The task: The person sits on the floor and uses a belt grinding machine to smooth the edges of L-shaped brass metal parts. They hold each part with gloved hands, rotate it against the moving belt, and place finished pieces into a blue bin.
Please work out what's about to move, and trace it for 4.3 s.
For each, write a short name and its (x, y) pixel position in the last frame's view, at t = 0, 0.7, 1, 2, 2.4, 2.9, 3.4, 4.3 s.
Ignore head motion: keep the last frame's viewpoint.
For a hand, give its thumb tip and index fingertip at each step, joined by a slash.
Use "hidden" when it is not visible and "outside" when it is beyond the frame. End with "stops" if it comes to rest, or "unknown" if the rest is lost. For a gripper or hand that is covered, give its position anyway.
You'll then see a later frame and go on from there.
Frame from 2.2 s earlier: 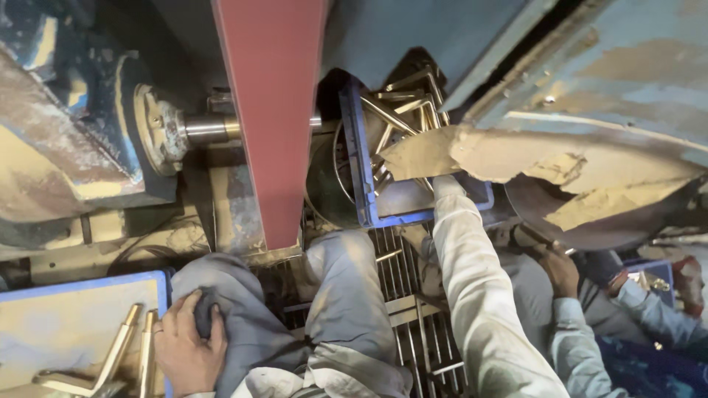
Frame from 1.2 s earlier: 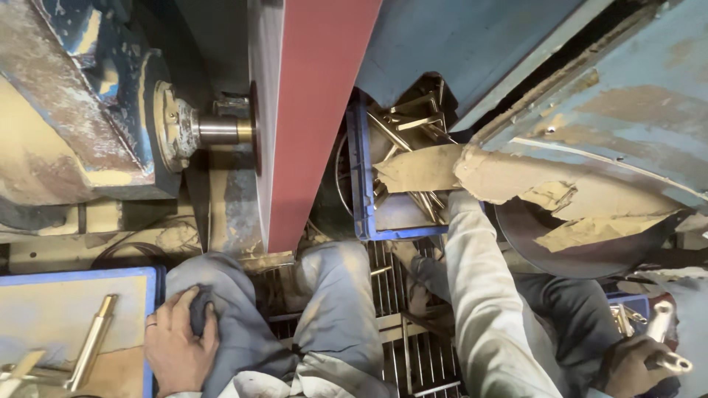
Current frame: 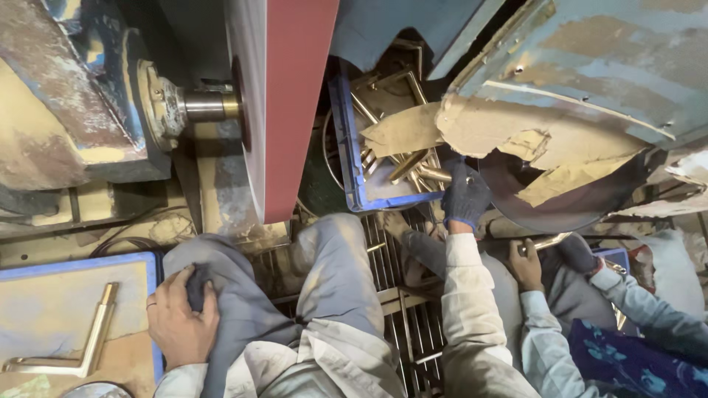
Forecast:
L-shaped brass part: (435, 174) (443, 176) (425, 201) (358, 293) (299, 295) (303, 283) (332, 277) (313, 265)
dark folded glove pad: (196, 290) (200, 291) (202, 289) (264, 287) (259, 305) (258, 308) (175, 291) (214, 293)
left hand: (208, 283)/(191, 267) (212, 285)/(195, 269) (213, 283)/(197, 267) (281, 299)/(262, 273) (266, 292)/(266, 290) (263, 290)/(266, 282) (191, 282)/(180, 264) (225, 303)/(209, 272)
right hand: (460, 165)/(453, 169) (435, 168)/(441, 174) (446, 149)/(460, 161) (406, 255)/(392, 255) (337, 263)/(331, 257) (297, 293)/(299, 272) (321, 284)/(320, 260) (307, 269)/(306, 250)

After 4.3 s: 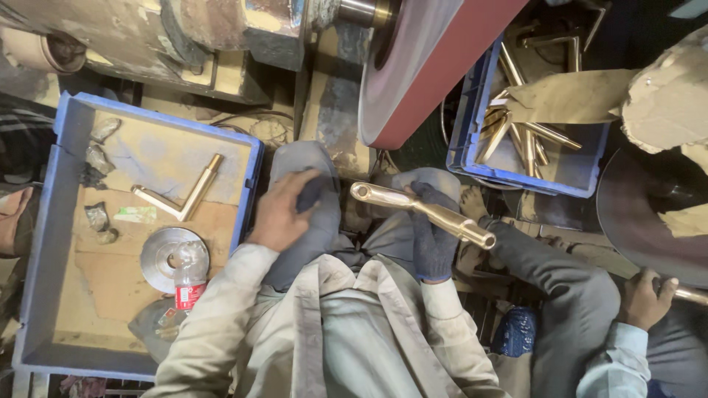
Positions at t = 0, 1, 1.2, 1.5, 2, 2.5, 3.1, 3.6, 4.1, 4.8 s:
L-shaped brass part: (420, 207) (420, 165) (418, 166) (413, 164) (416, 169) (424, 167) (408, 161) (401, 155) (383, 151) (412, 165)
dark folded glove pad: (311, 193) (362, 168) (362, 168) (363, 166) (361, 173) (360, 170) (358, 161) (351, 157) (344, 158) (345, 169)
left hand: (316, 207)/(315, 172) (377, 164)/(381, 156) (378, 161)/(380, 158) (378, 158)/(380, 157) (375, 169)/(379, 160) (372, 166)/(376, 157) (370, 152)/(371, 152) (362, 143)/(361, 152) (353, 141)/(352, 149) (354, 163)/(359, 155)
right hand: (414, 207)/(418, 189) (421, 159)/(422, 154) (421, 155)/(420, 156) (421, 150)/(417, 157) (416, 160)/(419, 162) (426, 166)/(433, 153) (417, 147)/(413, 156) (413, 140)/(408, 138) (402, 130)/(388, 141) (416, 165)/(416, 151)

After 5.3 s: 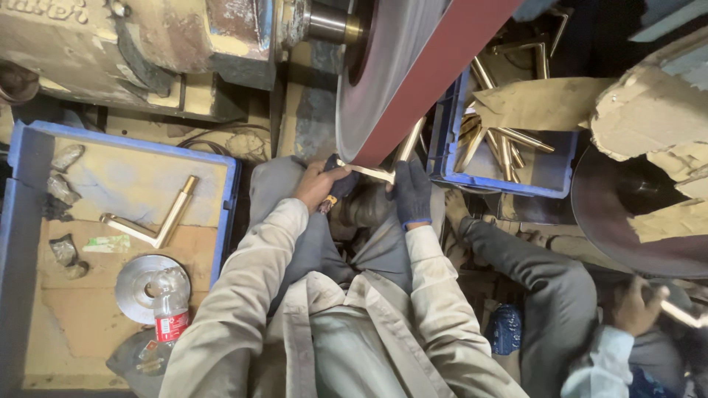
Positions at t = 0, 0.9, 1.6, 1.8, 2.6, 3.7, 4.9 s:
L-shaped brass part: (392, 175) (388, 170) (386, 170) (372, 169) (364, 170) (361, 173) (394, 203)
dark folded glove pad: (340, 180) (339, 176) (340, 179) (333, 176) (324, 179) (321, 188) (332, 216)
left hand: (348, 166)/(349, 170) (347, 165)/(346, 171) (347, 165)/(348, 169) (337, 165)/(339, 166) (334, 164)/(336, 161) (330, 178)/(332, 166) (348, 220)/(346, 196)
right hand: (401, 163)/(394, 169) (393, 159)/(392, 162) (392, 162)/(392, 164) (389, 154)/(382, 151) (381, 156)/(377, 148) (378, 166)/(377, 153) (397, 212)/(402, 190)

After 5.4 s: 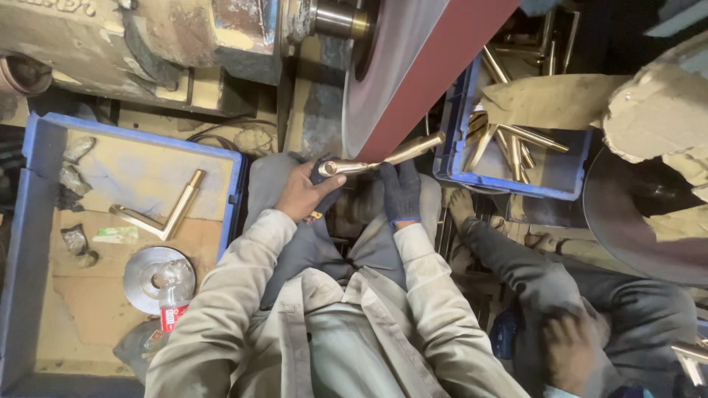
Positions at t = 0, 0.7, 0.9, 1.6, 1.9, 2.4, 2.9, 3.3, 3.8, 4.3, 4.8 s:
L-shaped brass part: (385, 161) (400, 173) (399, 172) (382, 167) (394, 173) (374, 166) (374, 166) (378, 170) (368, 164) (367, 168) (382, 198)
dark folded glove pad: (326, 184) (346, 187) (344, 188) (347, 181) (344, 185) (341, 180) (340, 181) (335, 185) (332, 178) (329, 182) (331, 194)
left hand: (341, 180)/(340, 166) (360, 182)/(365, 171) (353, 178)/(359, 167) (352, 165)/(351, 169) (348, 171)/(353, 169) (350, 164)/(351, 167) (346, 164)/(347, 166) (341, 170)/(344, 167) (339, 159)/(340, 162) (338, 163)/(340, 164) (336, 174)/(336, 179)
right hand: (385, 165)/(389, 153) (408, 172)/(410, 166) (407, 171)/(405, 169) (393, 162)/(394, 139) (409, 156)/(406, 158) (384, 157)/(389, 143) (396, 144)/(393, 140) (399, 154)/(403, 142) (379, 153)/(382, 143) (381, 156)/(388, 147) (387, 198)/(388, 178)

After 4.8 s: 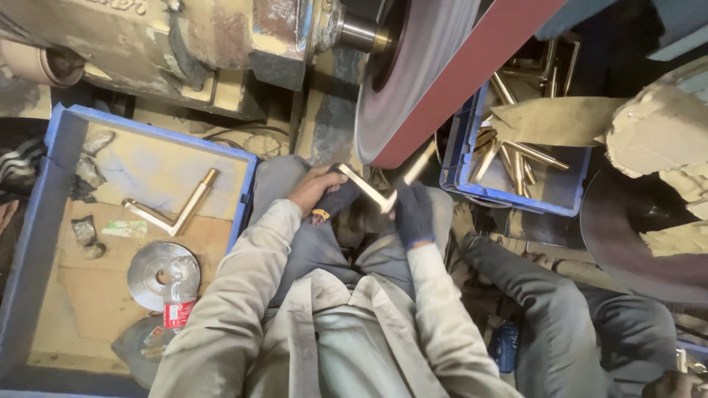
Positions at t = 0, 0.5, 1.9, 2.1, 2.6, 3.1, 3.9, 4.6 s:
L-shaped brass part: (388, 201) (366, 228) (365, 220) (369, 210) (378, 213) (397, 260) (389, 206) (382, 185)
dark folded glove pad: (338, 196) (343, 196) (343, 192) (347, 189) (345, 200) (352, 229) (353, 185) (350, 180)
left hand: (344, 176)/(344, 181) (357, 183)/(363, 182) (354, 169)/(359, 174) (353, 167)/(360, 172) (358, 179)/(362, 183) (363, 216)/(372, 202) (360, 172)/(365, 177) (351, 162)/(355, 162)
right hand: (394, 201)/(396, 182) (386, 234)/(375, 229) (388, 219)/(376, 214) (392, 210)/(383, 206) (406, 205)/(391, 204) (422, 251)/(404, 253) (420, 198)/(405, 194) (414, 177)/(395, 177)

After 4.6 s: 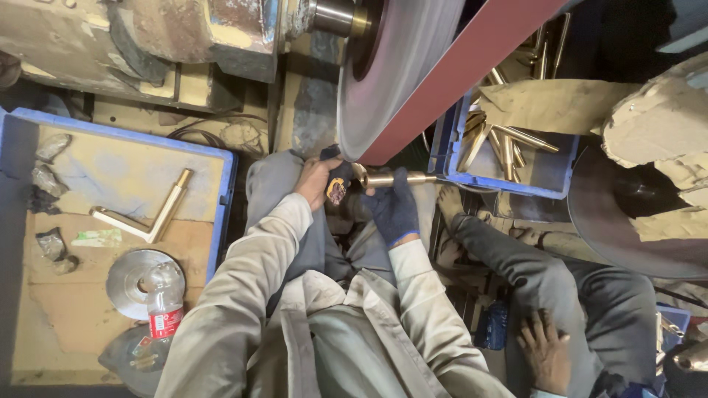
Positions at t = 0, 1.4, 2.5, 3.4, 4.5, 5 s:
L-shaped brass part: (373, 180) (374, 190) (405, 294) (403, 278) (367, 169) (354, 167)
dark folded glove pad: (340, 176) (341, 178) (353, 244) (341, 240) (335, 186) (325, 183)
left hand: (340, 157)/(344, 157) (342, 164)/(345, 163) (368, 242)/(371, 213) (354, 239)/(359, 214) (342, 166)/(345, 167) (331, 165)/(334, 164)
right hand: (405, 172)/(385, 173) (405, 186)/(384, 186) (440, 239)/(406, 231) (430, 238)/(404, 222) (392, 160)/(386, 153) (386, 156)/(377, 159)

